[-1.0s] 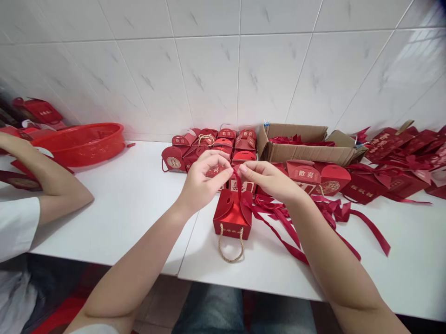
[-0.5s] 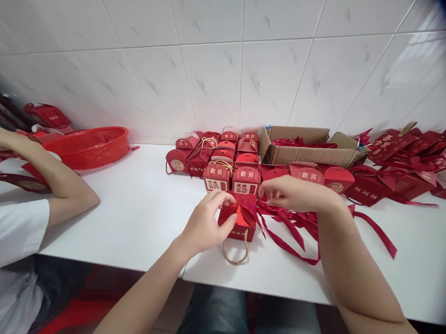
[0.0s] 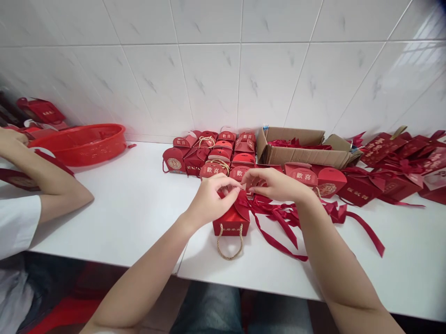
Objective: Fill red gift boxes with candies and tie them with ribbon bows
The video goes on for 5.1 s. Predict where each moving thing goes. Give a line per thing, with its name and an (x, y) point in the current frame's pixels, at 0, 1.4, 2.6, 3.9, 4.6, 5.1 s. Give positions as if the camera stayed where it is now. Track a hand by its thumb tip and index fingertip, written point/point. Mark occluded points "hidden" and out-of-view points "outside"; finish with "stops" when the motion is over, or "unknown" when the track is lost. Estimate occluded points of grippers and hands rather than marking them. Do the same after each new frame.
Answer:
red satin ribbon: (258, 223) (251, 212) (249, 219) (253, 220) (222, 197) (228, 197)
left hand: (238, 190)/(242, 191) (213, 201)/(209, 201) (206, 200)/(204, 209) (212, 197)/(213, 188) (159, 124)/(172, 106) (158, 133)/(151, 114)
right hand: (253, 189)/(244, 189) (254, 176)/(252, 172) (223, 199)/(236, 208) (221, 193)/(233, 206) (274, 213)/(270, 229) (303, 177)/(298, 176)

